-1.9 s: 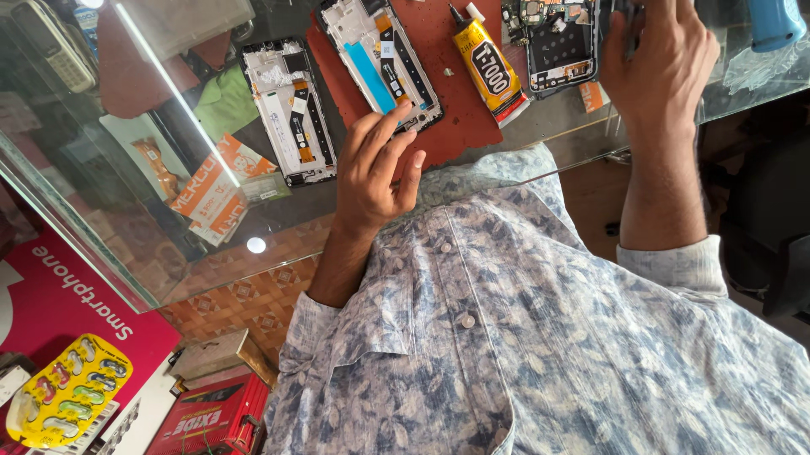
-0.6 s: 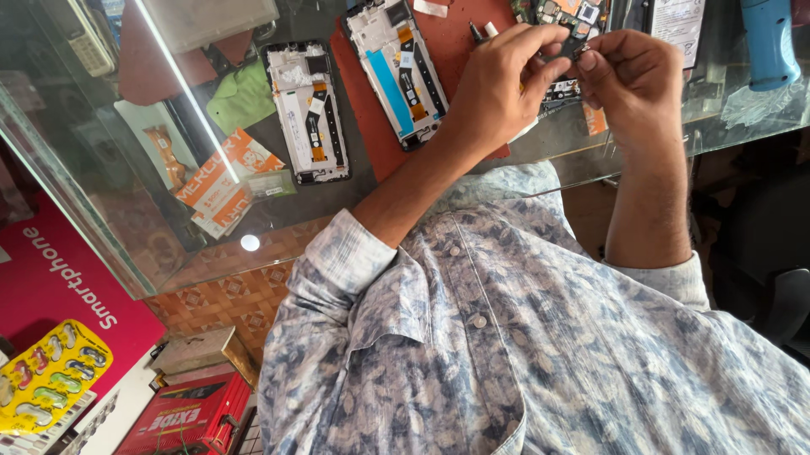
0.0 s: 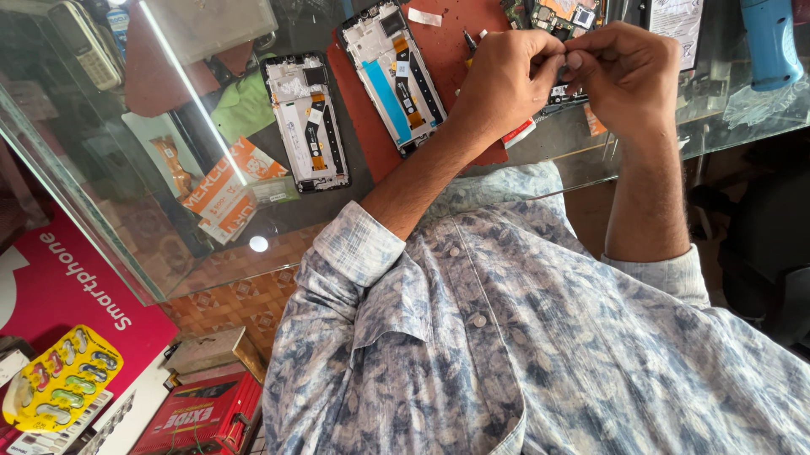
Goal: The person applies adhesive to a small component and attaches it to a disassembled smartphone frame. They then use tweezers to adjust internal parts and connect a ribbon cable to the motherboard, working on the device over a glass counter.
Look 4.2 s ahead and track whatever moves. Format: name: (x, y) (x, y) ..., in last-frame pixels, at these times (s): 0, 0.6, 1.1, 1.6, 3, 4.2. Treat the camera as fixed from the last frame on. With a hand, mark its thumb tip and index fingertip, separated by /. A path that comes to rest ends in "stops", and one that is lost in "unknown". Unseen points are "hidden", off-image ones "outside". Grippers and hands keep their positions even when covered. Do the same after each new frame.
small black phone component: (564, 53) (561, 49) (558, 49) (558, 50) (571, 67) (460, 143)
left hand: (564, 57)/(563, 57) (558, 50)/(556, 48) (551, 48)/(551, 46) (555, 52)/(553, 54) (576, 77)/(578, 52) (447, 151)/(448, 134)
right hand: (572, 51)/(571, 49) (560, 57)/(565, 42) (586, 66)/(579, 45) (564, 58)/(569, 46) (583, 66)/(589, 66) (466, 153)/(470, 132)

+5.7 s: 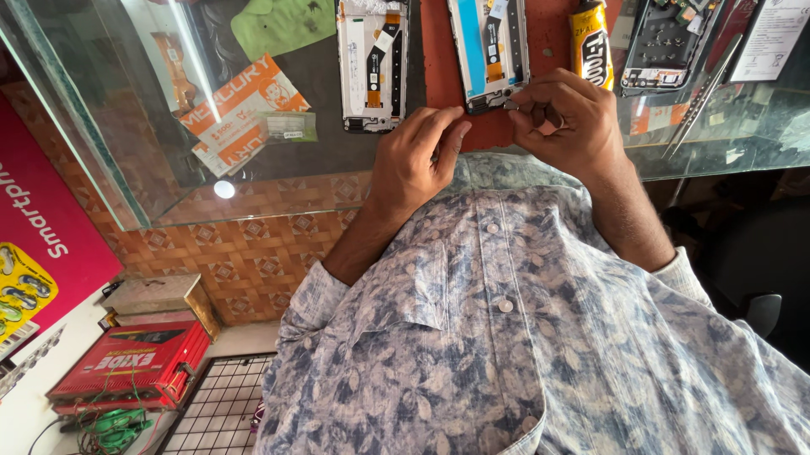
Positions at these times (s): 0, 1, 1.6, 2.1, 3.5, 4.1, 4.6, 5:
small black phone component: (510, 105) (487, 102) (479, 105) (479, 104) (478, 119) (486, 136) (461, 129) (460, 128)
left hand: (464, 127)/(457, 111) (464, 116)/(457, 100) (465, 117)/(458, 103) (466, 119)/(460, 103) (470, 127)/(477, 121) (479, 143)/(480, 139) (457, 127)/(454, 135) (454, 120)/(449, 131)
right hand: (512, 114)/(521, 98) (493, 109)/(497, 93) (486, 113)/(484, 94) (488, 113)/(485, 94) (473, 141)/(487, 120) (481, 145)/(491, 122) (639, 72)/(645, 66) (616, 86)/(699, 44)

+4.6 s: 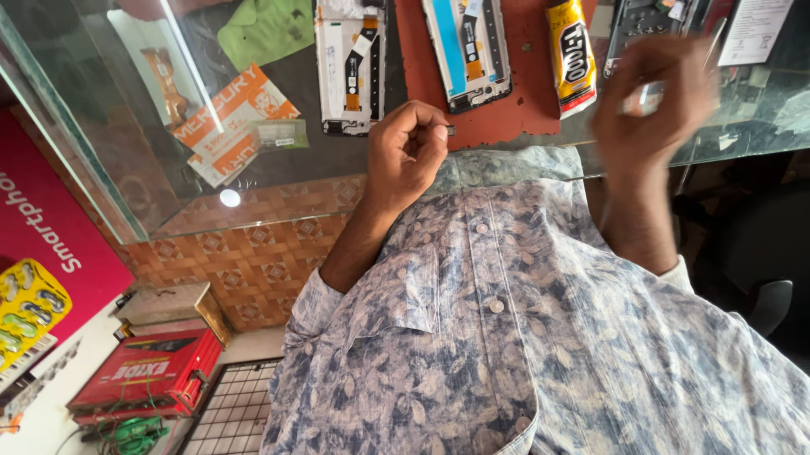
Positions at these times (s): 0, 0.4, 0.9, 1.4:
right hand: (626, 62)/(631, 55) (606, 77)/(687, 29) (607, 76)/(692, 12) (601, 60)/(692, 9)

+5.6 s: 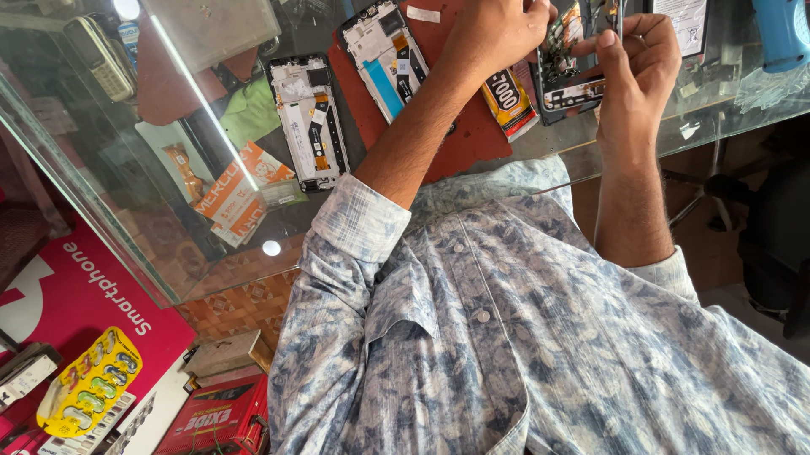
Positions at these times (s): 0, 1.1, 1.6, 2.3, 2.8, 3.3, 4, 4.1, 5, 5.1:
light blue hollow phone midframe: (578, 38) (553, 18) (538, 21) (461, 26) (421, 80) (437, 132) (436, 139) (427, 139) (414, 101) (412, 104)
phone motherboard with copper shield: (566, 38) (558, 31) (553, 31) (545, 42) (558, 44) stops
left hand: outside/(548, 1) outside outside outside/(506, 2) (451, 57)/(486, 27) (458, 109)/(470, 119) (455, 118)/(466, 109) (448, 113)/(465, 98) (366, 143)/(352, 111) (363, 141)/(346, 106)
right hand: (609, 30)/(615, 30) (583, 48)/(582, 28) (589, 43)/(583, 21) (576, 29)/outside (526, 95)/(526, 104) (467, 107)/(459, 64) (460, 127)/(434, 117) (465, 139)/(442, 130) (509, 169)/(504, 145) (503, 175)/(497, 150)

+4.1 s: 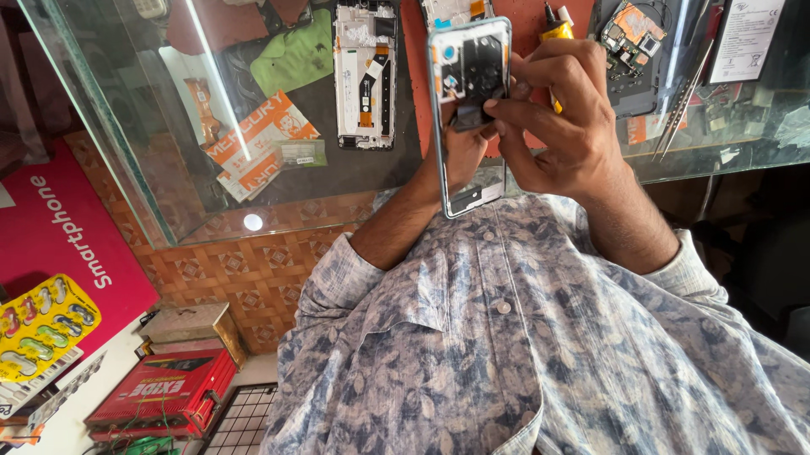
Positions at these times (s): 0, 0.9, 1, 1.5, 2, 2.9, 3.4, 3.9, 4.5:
light blue hollow phone midframe: (471, 116) (487, 63) (487, 64) (551, 50) (534, 55) (446, 58) stops
left hand: (492, 97)/(511, 84) (431, 96)/(424, 59) (432, 91)/(422, 49) (482, 27)/(492, 6) (473, 58)/(469, 9) (400, 64)/(387, 23) (397, 66)/(385, 27) (398, 63)/(389, 26) (401, 61)/(394, 27)
right hand: (515, 120)/(500, 103) (565, 153)/(561, 130) (559, 158)/(554, 134) (530, 140)/(528, 122) (562, 129)/(552, 110) (486, 133)/(495, 121) (505, 125)/(492, 102) (497, 123)/(492, 99) (487, 121)/(484, 104)

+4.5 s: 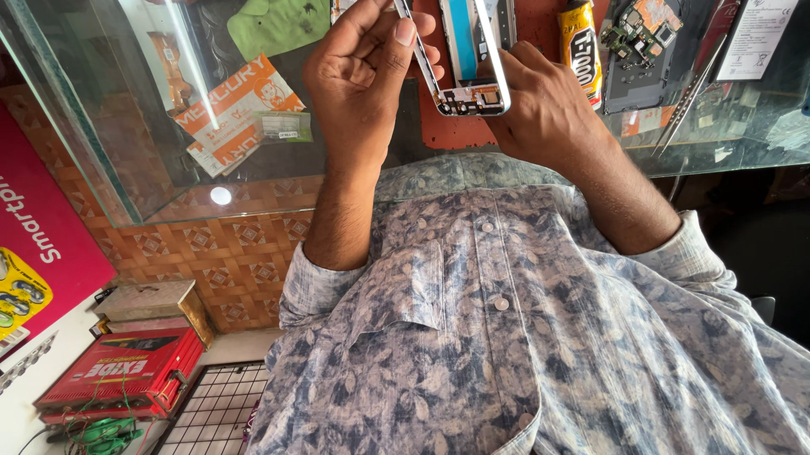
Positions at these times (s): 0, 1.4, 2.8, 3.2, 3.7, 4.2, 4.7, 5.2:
light blue hollow phone midframe: (456, 35) (452, 38) (496, 40) (647, 8) (569, 24) hidden hidden hidden
metal tweezers: (690, 96) (690, 96) (690, 96) (690, 96) (690, 96) (690, 96) (702, 81) (657, 130)
left hand: (405, 30)/outside (405, 31)/outside (444, 64)/(429, 15) (432, 60)/(433, 31) (475, 111)/(472, 68) (456, 114)/(446, 84) (454, 114)/(442, 87) (459, 119)/(451, 90)
right hand: (485, 103)/(484, 85) (494, 127)/(496, 125) (555, 105)/(542, 105) (686, 19)/(669, 25) (608, 77)/(597, 85) outside (682, 106)/(681, 111) (624, 134)/(636, 127)

